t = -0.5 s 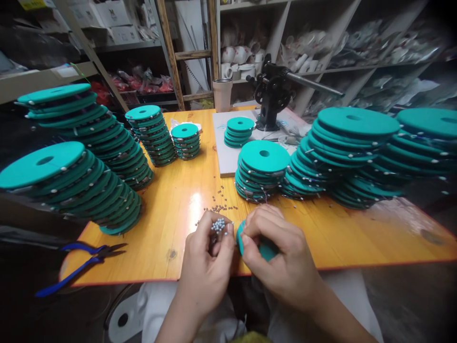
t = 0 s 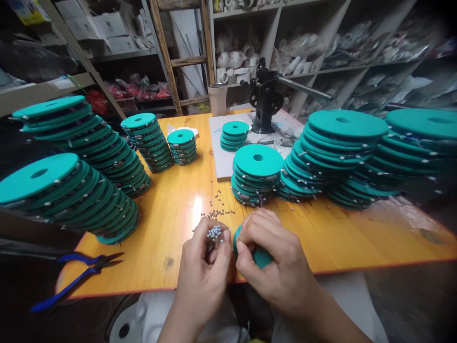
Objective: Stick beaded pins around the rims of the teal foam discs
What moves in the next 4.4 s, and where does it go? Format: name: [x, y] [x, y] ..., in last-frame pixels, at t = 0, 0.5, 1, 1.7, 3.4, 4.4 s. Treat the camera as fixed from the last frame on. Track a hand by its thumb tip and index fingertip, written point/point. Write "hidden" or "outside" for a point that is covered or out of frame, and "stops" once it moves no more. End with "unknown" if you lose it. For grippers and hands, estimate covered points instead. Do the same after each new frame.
bunch of beaded pins: [214, 232] [215, 235] [216, 247] [200, 232] [173, 233] [197, 273]
teal foam disc: [253, 246] [254, 243] [254, 250] [251, 245] hidden [265, 149]
teal foam disc: [181, 136] [181, 136] [181, 136] [181, 136] [172, 134] [251, 253]
left hand: [227, 232]/[227, 245] [228, 233]/[228, 246] [234, 239]/[237, 246] [211, 228]/[217, 237] [179, 229]/[199, 226] [226, 261]/[232, 270]
right hand: [243, 241]/[250, 257] [245, 237]/[252, 253] [247, 234]/[245, 248] [232, 244]/[230, 252] [164, 141]/[170, 135] [230, 282]/[234, 250]

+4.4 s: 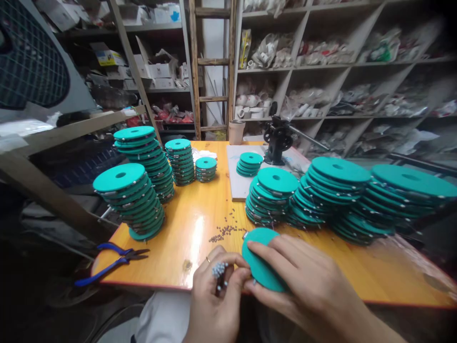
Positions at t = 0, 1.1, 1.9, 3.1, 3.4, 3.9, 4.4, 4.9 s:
bunch of beaded pins: [219, 272] [227, 235] [244, 242] [228, 240] [228, 240] [228, 240] [229, 239] [235, 242]
teal foam disc: [266, 258] [287, 258] [279, 251] [276, 253] stops
left hand: [244, 264]/[247, 274] [244, 244]/[243, 255] [244, 245]/[244, 256] [239, 242]/[240, 257] [239, 242]/[240, 256] [240, 242]/[240, 256] [241, 242]/[240, 256] [244, 247]/[243, 257]
right hand: [251, 273]/[253, 253] [309, 283]/[286, 266] [255, 245]/[252, 247] [257, 249]/[253, 249] [259, 247]/[252, 249] [258, 248]/[252, 249] stops

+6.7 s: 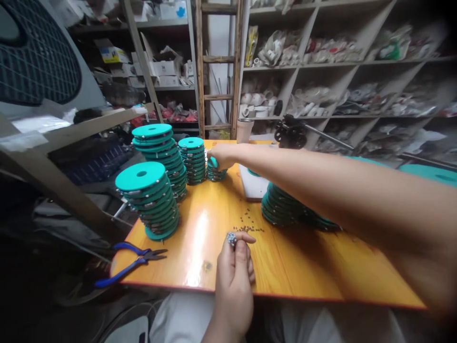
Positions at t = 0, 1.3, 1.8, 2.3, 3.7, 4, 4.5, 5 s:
bunch of beaded pins: [232, 239] [245, 256] [240, 241] hidden [252, 233] [259, 237] [226, 231] [229, 237]
teal foam disc: [216, 161] [289, 257] [298, 263] [297, 265] [294, 255] [295, 256] [295, 264] [337, 189]
left hand: [243, 236]/[250, 243] [275, 256]/[272, 260] [264, 246]/[260, 253] unknown
right hand: [206, 165]/[208, 159] [288, 273]/[283, 246] [321, 287]/[296, 273] [276, 247]/[273, 255] [278, 248]/[274, 250] [276, 249]/[273, 248] [292, 265]/[288, 270] [333, 218]/[336, 197]

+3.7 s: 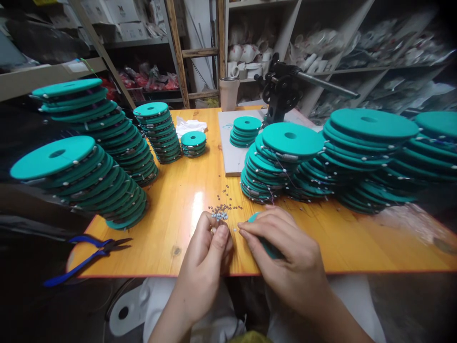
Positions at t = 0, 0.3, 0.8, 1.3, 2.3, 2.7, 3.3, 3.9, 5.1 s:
bunch of beaded pins: [219, 216] [228, 219] [184, 219] [190, 224] [160, 220] [123, 228] [197, 177] [222, 190] [218, 202]
teal foam disc: [266, 236] [266, 237] [269, 243] [320, 155] [299, 124] stops
teal foam disc: [193, 138] [193, 138] [193, 138] [193, 138] [188, 139] [177, 165] [292, 223] [298, 225] [302, 229]
left hand: [226, 224]/[220, 244] [230, 225]/[228, 241] [207, 218]/[199, 231] [212, 223]/[211, 224] [173, 218]/[186, 218] [143, 221]/[157, 216] [202, 178]/[211, 177] [219, 191]/[240, 191] [221, 201]/[246, 199]
right hand: [247, 231]/[242, 234] [245, 232]/[240, 232] [263, 247]/[257, 253] [309, 197]/[315, 166] [180, 149]/[184, 139] [164, 176]/[169, 155] [294, 247]/[294, 214] [303, 250]/[303, 216] [307, 252]/[308, 220]

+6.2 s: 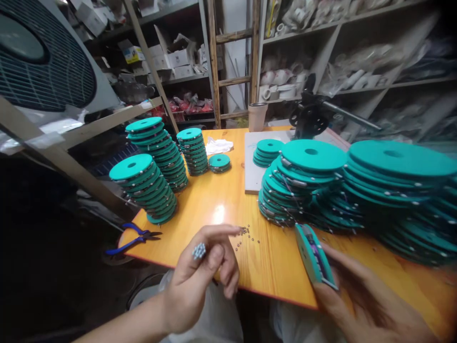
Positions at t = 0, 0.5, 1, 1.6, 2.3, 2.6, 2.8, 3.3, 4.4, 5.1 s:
bunch of beaded pins: [199, 252] [203, 250] [214, 249] [208, 259] [227, 261] [225, 251] [228, 246] hidden [233, 235] [216, 237]
teal foam disc: [316, 257] [316, 257] [315, 257] [284, 266] [282, 276] [298, 269] [292, 270] [289, 260] [283, 264] [280, 263]
left hand: [218, 248]/[236, 232] [226, 266]/[232, 238] [236, 273]/[240, 251] [228, 249]/[244, 246] [255, 256]/[256, 267] [246, 243]/[246, 252] [255, 246]/[251, 256] unknown

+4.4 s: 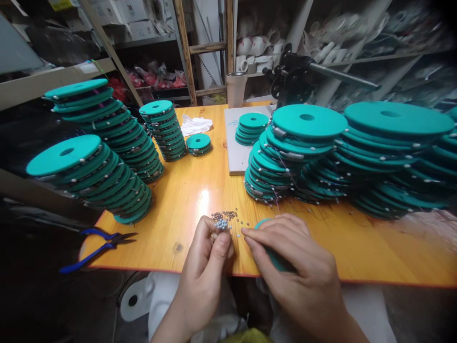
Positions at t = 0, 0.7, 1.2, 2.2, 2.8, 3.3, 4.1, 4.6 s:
bunch of beaded pins: [221, 225] [201, 230] [190, 224] [142, 216] [148, 209] [138, 214] [223, 230] [222, 223]
teal foam disc: [274, 244] [270, 243] [275, 247] [211, 179] [216, 181] stops
teal foam disc: [199, 141] [199, 141] [199, 141] [199, 141] [192, 146] [197, 194] [284, 246] [275, 244]
left hand: [225, 231]/[223, 243] [212, 232]/[212, 246] [203, 220]/[205, 232] [157, 211]/[159, 229] [158, 211]/[166, 212] [160, 216]/[166, 202] [239, 237]/[238, 241] [230, 233]/[231, 240]
right hand: [253, 239]/[244, 239] [253, 253]/[253, 268] [272, 260]/[267, 257] [215, 192]/[209, 191] [182, 153]/[186, 143] [185, 216]/[182, 199] [314, 279]/[284, 252] [249, 239]/[244, 247]

